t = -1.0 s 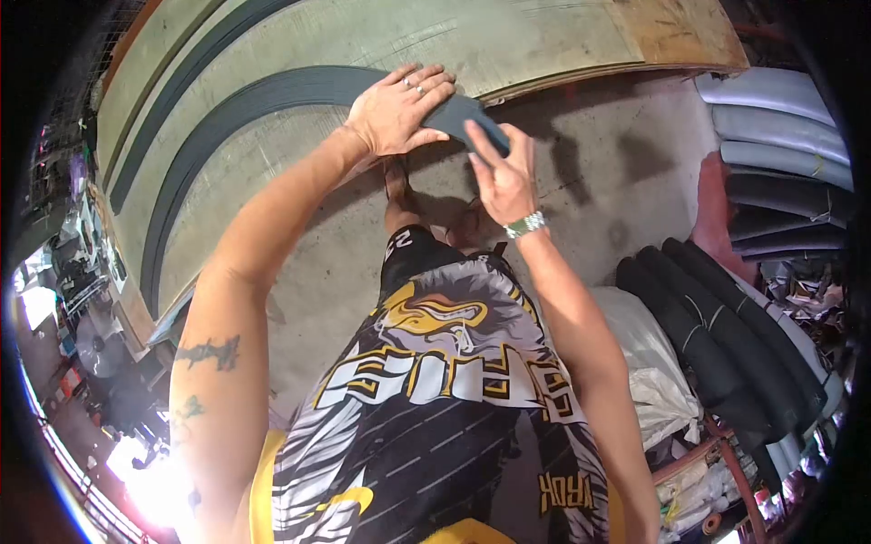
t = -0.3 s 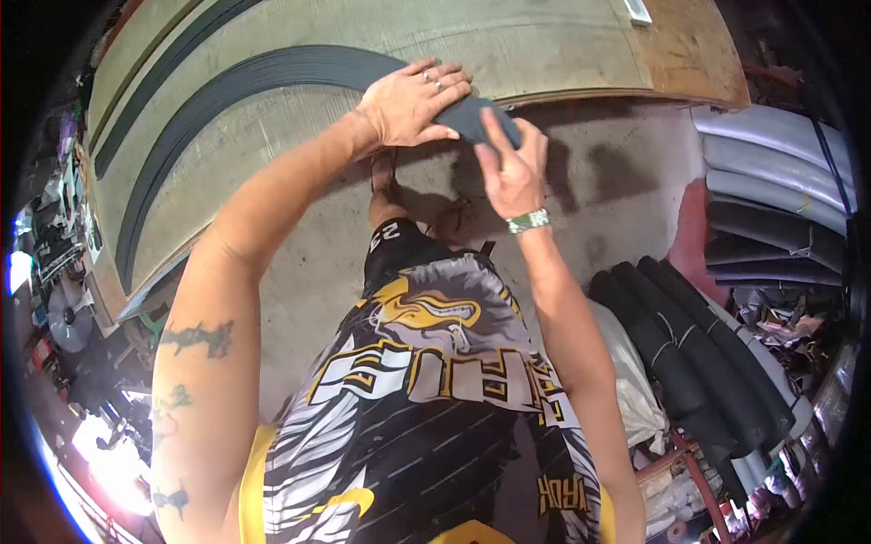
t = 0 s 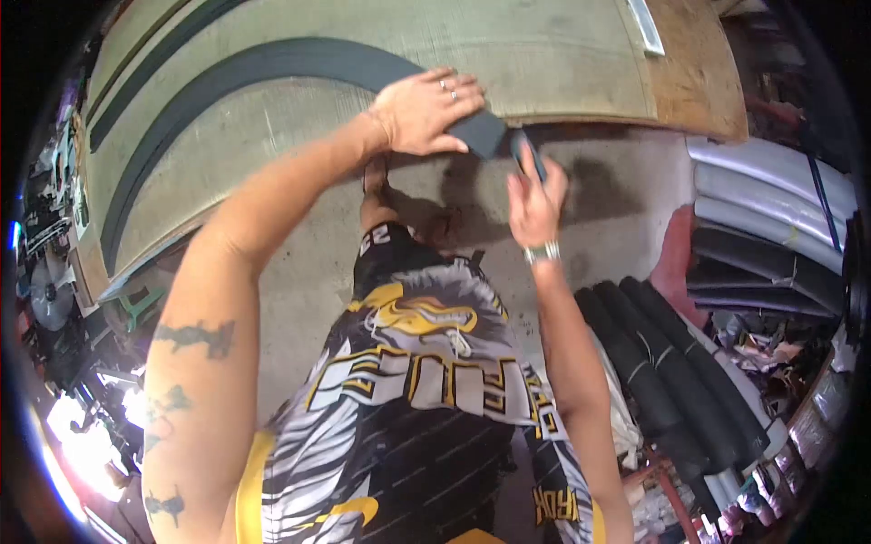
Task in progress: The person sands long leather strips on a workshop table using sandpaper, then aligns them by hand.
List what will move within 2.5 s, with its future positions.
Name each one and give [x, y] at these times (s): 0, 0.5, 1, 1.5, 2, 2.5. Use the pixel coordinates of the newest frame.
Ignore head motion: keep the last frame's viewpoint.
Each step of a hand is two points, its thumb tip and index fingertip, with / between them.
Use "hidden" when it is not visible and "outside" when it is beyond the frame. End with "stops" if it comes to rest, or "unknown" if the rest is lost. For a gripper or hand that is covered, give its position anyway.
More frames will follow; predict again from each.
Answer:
small dark gray sandpaper block: [529, 155] [507, 162] [533, 170] [502, 136] [540, 177] [517, 130]
right hand: [511, 178]/[521, 146] [495, 189]/[491, 155] [510, 188]/[511, 158] [486, 161]/[486, 130] [527, 195]/[528, 172] [503, 160]/[502, 130]

